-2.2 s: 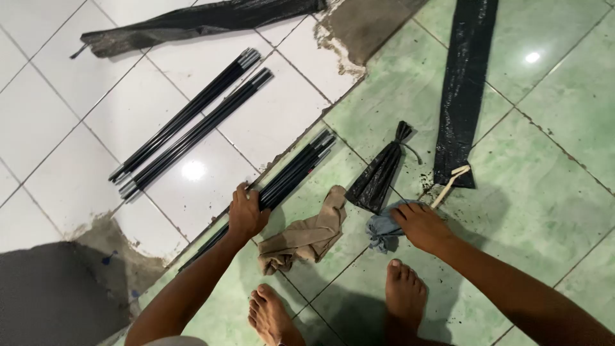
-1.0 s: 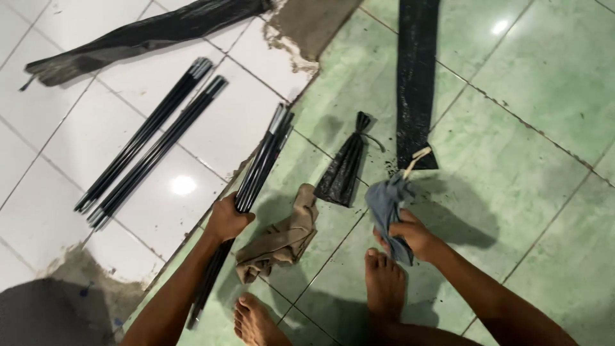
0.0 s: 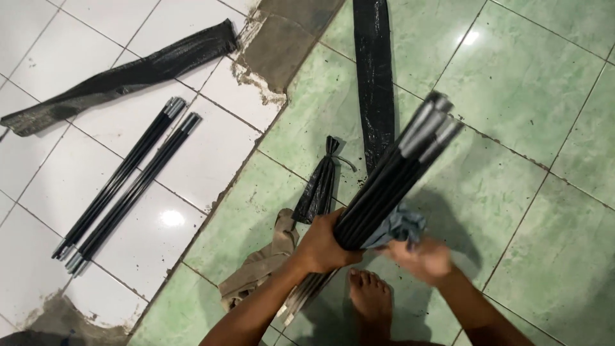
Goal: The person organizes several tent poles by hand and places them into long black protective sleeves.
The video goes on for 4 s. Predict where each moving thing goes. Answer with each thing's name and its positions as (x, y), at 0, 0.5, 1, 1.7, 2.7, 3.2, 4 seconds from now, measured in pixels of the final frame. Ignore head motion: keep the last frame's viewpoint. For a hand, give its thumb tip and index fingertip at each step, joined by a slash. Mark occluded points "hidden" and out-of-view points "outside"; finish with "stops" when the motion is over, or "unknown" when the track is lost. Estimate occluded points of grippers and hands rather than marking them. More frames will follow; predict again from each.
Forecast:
thick bundle of black tent poles: (370, 211) (344, 214) (459, 221) (411, 298) (433, 299) (421, 318) (409, 300)
narrow long black sleeve: (374, 77) (374, 77) (374, 77) (382, 82) (410, 76) (408, 82) (381, 98)
blue-grey cloth: (399, 227) (441, 236) (480, 244) (431, 309) (453, 319) (440, 332) (418, 315)
cream toothbrush: (374, 173) (374, 173) (374, 173) (386, 174) (404, 178) (386, 188) (353, 213)
left hand: (360, 256)/(354, 223) (365, 229)/(366, 221) (431, 246)/(448, 225) (375, 183)/(373, 181) (402, 186)/(405, 179) (387, 202)/(394, 189) (369, 214)/(367, 212)
right hand: (402, 255)/(377, 218) (375, 255)/(355, 251) (449, 286)/(441, 256) (418, 337)/(425, 319) (439, 337)/(454, 309) outside/(442, 329) (427, 331)/(434, 312)

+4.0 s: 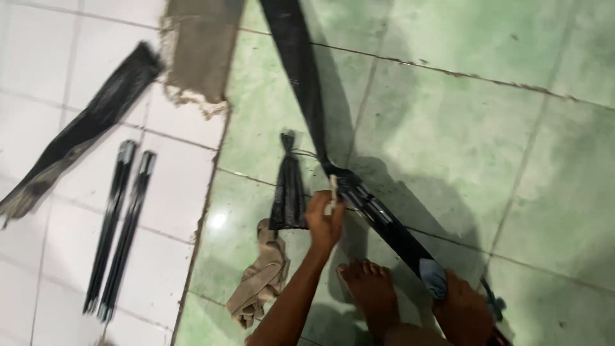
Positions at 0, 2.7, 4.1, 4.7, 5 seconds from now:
thick bundle of black tent poles: (423, 264) (422, 249) (403, 254) (411, 272) (411, 274)
wide long black sleeve: (85, 130) (134, 114) (217, 108) stops
narrow long black sleeve: (298, 67) (278, 53) stops
blue-grey cloth: (434, 279) (445, 263) (456, 282) (475, 245) (515, 226)
cream toothbrush: (332, 194) (300, 146) stops
left hand: (339, 199)/(337, 198) (107, 93)/(111, 92) (327, 239)/(317, 223) (393, 291)/(410, 267) (393, 291)/(410, 272)
right hand: (446, 295)/(452, 272) (420, 270)/(467, 259) (388, 274)/(402, 252) (468, 262)/(476, 253) (491, 235)/(510, 208)

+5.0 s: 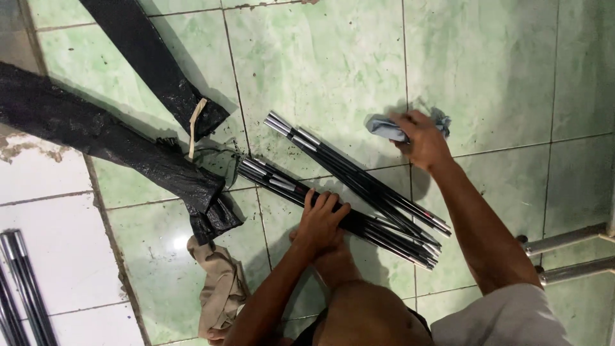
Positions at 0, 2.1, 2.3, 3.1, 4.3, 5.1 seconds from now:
thick bundle of black tent poles: (351, 207) hidden hidden (356, 137) (347, 145) (208, 167)
wide long black sleeve: (101, 133) (83, 117) (87, 114) (97, 112) (68, 149) (59, 126)
left hand: (343, 230)/(349, 205) (193, 155)/(162, 171) (196, 156)/(158, 162) (197, 161)/(162, 157) (144, 216)/(97, 210) (244, 182)/(236, 175)

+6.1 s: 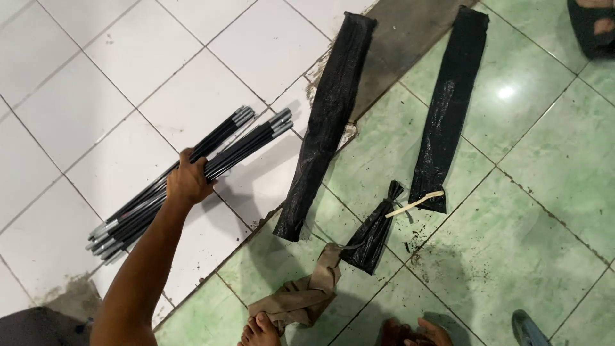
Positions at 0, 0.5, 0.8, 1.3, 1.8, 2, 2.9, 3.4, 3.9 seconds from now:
thick bundle of black tent poles: (197, 183) (188, 190) (201, 171) (200, 175) (199, 180) (192, 185) (226, 206) (216, 222) (224, 221)
pair of slim black tent pole bundles: (163, 180) (163, 180) (163, 180) (163, 180) (163, 180) (163, 180) (163, 180) (163, 180) (194, 188)
left hand: (215, 187)/(205, 162) (207, 189)/(199, 163) (198, 190)/(187, 178) unknown
right hand: (410, 335)/(420, 317) outside/(427, 326) outside/(420, 327) (405, 340)/(420, 321) (406, 337)/(418, 321) (404, 336)/(416, 319) (405, 306)/(413, 298) (407, 309)/(414, 302) (413, 307)/(422, 300)

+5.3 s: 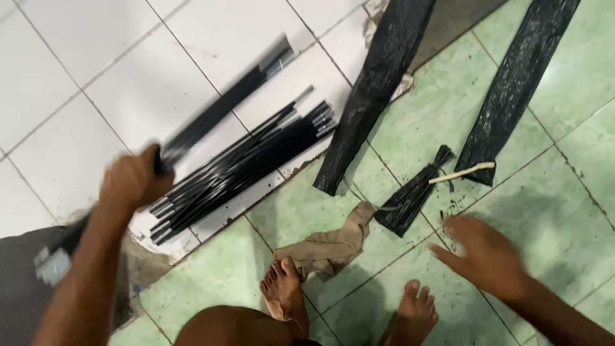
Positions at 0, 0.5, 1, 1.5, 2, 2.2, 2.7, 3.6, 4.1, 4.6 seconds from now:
pair of slim black tent pole bundles: (168, 159) (232, 292) (244, 276) (240, 269) (247, 272) (244, 272) (254, 267) (307, 227) (335, 225) (340, 229)
wide long black sleeve: (380, 77) (380, 77) (380, 77) (380, 77) (380, 77) (380, 77) (369, 83) (368, 115) (363, 121) (362, 127)
left hand: (174, 176)/(162, 156) (226, 315)/(224, 297) (246, 290)/(241, 268) (239, 277)/(233, 266) (247, 286)/(241, 266) (247, 289)/(244, 275) (254, 281)/(253, 265) (334, 184)/(332, 162) (332, 191)/(333, 183) (322, 215)/(328, 190)
right hand: (431, 253)/(443, 224) (331, 194)/(345, 173) (338, 191)/(343, 181) (341, 187)/(348, 183) (336, 191)/(342, 185) (326, 193)/(343, 181) (328, 194)/(338, 191) (340, 213)/(348, 210) (313, 257)/(315, 260) (327, 226)/(333, 225)

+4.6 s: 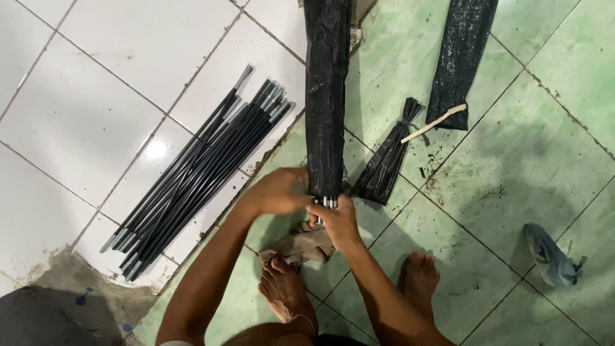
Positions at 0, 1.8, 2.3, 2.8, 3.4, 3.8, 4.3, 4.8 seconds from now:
thick bundle of black tent poles: (200, 178) (200, 178) (200, 178) (200, 178) (200, 178) (200, 178) (200, 178) (181, 167)
wide long black sleeve: (327, 82) outside (605, 77) (412, 160) (257, 198) (234, 230) (230, 242) (230, 242)

